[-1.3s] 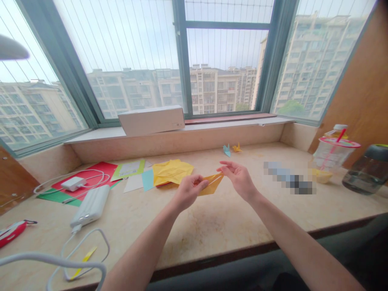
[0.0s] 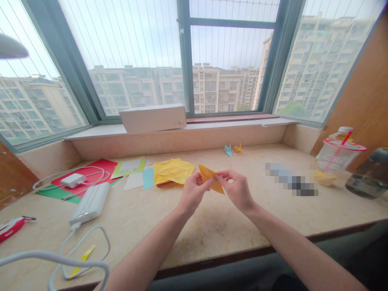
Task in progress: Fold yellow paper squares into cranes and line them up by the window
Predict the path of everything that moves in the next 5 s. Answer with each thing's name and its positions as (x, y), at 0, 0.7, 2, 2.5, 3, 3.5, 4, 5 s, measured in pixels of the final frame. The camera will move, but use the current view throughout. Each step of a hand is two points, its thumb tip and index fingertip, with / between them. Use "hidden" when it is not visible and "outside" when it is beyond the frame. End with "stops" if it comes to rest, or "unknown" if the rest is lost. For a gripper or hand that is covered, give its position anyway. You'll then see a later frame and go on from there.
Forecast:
left hand: (216, 179)/(212, 177) (208, 173)/(210, 172) (211, 178)/(213, 178) (212, 176)/(210, 175) (217, 181)/(219, 178) (215, 178)/(219, 179) (210, 174)/(214, 180) (208, 173)/(213, 176)
right hand: (217, 175)/(215, 175) (214, 179)/(210, 173) (212, 179)/(213, 181) (214, 180)/(214, 180) (213, 188)/(207, 184) (218, 176)/(215, 176) (216, 183)/(209, 179) (211, 186)/(208, 185)

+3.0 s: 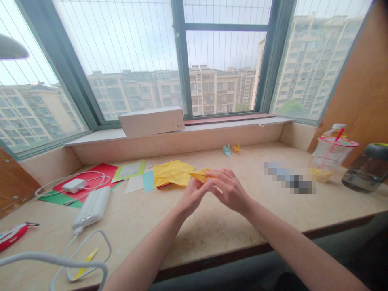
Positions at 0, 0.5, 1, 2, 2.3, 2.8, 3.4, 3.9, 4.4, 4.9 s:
yellow origami paper: (202, 175) (211, 181) (206, 183) (207, 178) (207, 179) (203, 176) (206, 175) stops
left hand: (215, 181)/(217, 178) (213, 179)/(217, 179) (208, 175)/(212, 180) (206, 174)/(211, 177) (208, 175)/(214, 177) (212, 179)/(214, 170) (213, 177)/(212, 177) (214, 177)/(213, 179) stops
right hand: (211, 188)/(206, 185) (216, 177)/(213, 176) (214, 183)/(207, 179) (210, 187)/(206, 185) (212, 181)/(211, 180) (215, 181)/(209, 177) (215, 179)/(211, 178) (214, 179)/(211, 178) (214, 177)/(212, 173) (213, 177)/(210, 174)

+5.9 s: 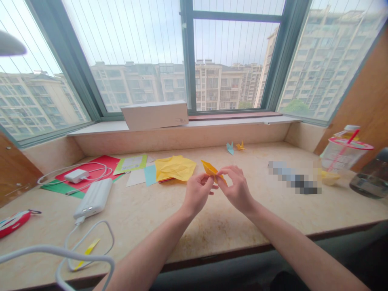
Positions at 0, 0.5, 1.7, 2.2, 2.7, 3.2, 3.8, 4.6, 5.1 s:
left hand: (216, 176)/(218, 180) (216, 174)/(219, 177) (211, 173)/(215, 176) (212, 174)/(214, 174) (213, 176)/(211, 176) (215, 175)/(212, 170) (215, 175)/(215, 178) (218, 176)/(214, 179) (216, 174)/(209, 168)
right hand: (218, 178)/(217, 177) (216, 178)/(215, 177) (216, 179)/(213, 172) (218, 173)/(216, 172) (215, 178)/(212, 173) (217, 174)/(216, 173) (217, 174)/(214, 169) (216, 175)/(217, 164) (217, 175)/(218, 168)

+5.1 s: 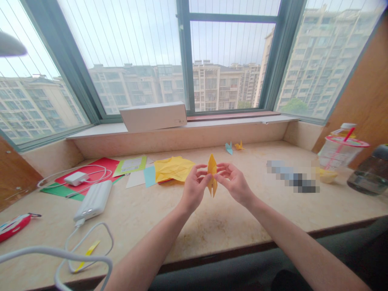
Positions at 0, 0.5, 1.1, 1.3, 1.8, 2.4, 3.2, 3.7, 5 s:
yellow origami paper: (212, 174) (215, 173) (214, 171) (214, 171) (214, 175) (213, 179) (213, 175) (213, 175) (218, 183)
left hand: (214, 174)/(207, 168) (215, 176)/(213, 177) (213, 175)/(210, 169) (214, 175)/(210, 168) (215, 178)/(214, 171) (211, 173)/(211, 176) (211, 174)/(208, 170) (214, 176)/(208, 174) (216, 176)/(216, 180)
right hand: (215, 175)/(217, 168) (220, 175)/(217, 174) (217, 175)/(219, 164) (217, 174)/(217, 168) (215, 176)/(212, 171) (216, 175)/(213, 170) (216, 174)/(215, 171) (218, 176)/(215, 174) (217, 175)/(213, 177)

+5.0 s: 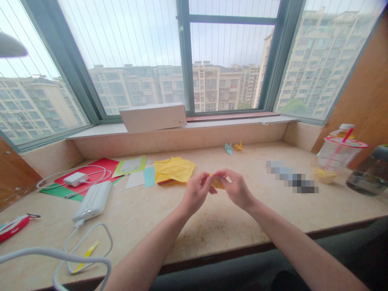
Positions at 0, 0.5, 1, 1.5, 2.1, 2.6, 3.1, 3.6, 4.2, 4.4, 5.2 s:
yellow origami paper: (218, 184) (216, 171) (214, 170) (213, 172) (214, 173) stops
left hand: (216, 176)/(216, 181) (214, 175)/(210, 179) (216, 177)/(215, 181) (214, 174)/(215, 181) (213, 174)/(213, 184) (212, 173)/(212, 182) stops
right hand: (217, 176)/(213, 178) (220, 171)/(221, 162) (216, 175)/(216, 170) (216, 179)/(213, 178) (217, 176)/(215, 174) (216, 179)/(214, 175) (219, 180)/(215, 181) (218, 176)/(217, 173) stops

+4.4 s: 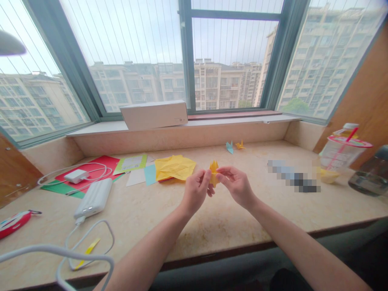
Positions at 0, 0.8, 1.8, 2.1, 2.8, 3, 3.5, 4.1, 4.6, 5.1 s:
left hand: (211, 171)/(211, 183) (212, 170)/(213, 183) (215, 173)/(215, 181) (214, 172)/(214, 178) (209, 170)/(210, 168) (212, 172)/(211, 170) (217, 177)/(214, 179) (216, 176)/(210, 169) (218, 178)/(216, 182) (216, 175)/(208, 171)
right hand: (217, 176)/(217, 173) (221, 173)/(218, 171) (219, 172)/(217, 164) (216, 175)/(213, 169) (221, 178)/(213, 172) (222, 176)/(215, 171) (222, 174)/(219, 174) (219, 174)/(218, 172) (220, 175)/(219, 178) (219, 174)/(221, 175)

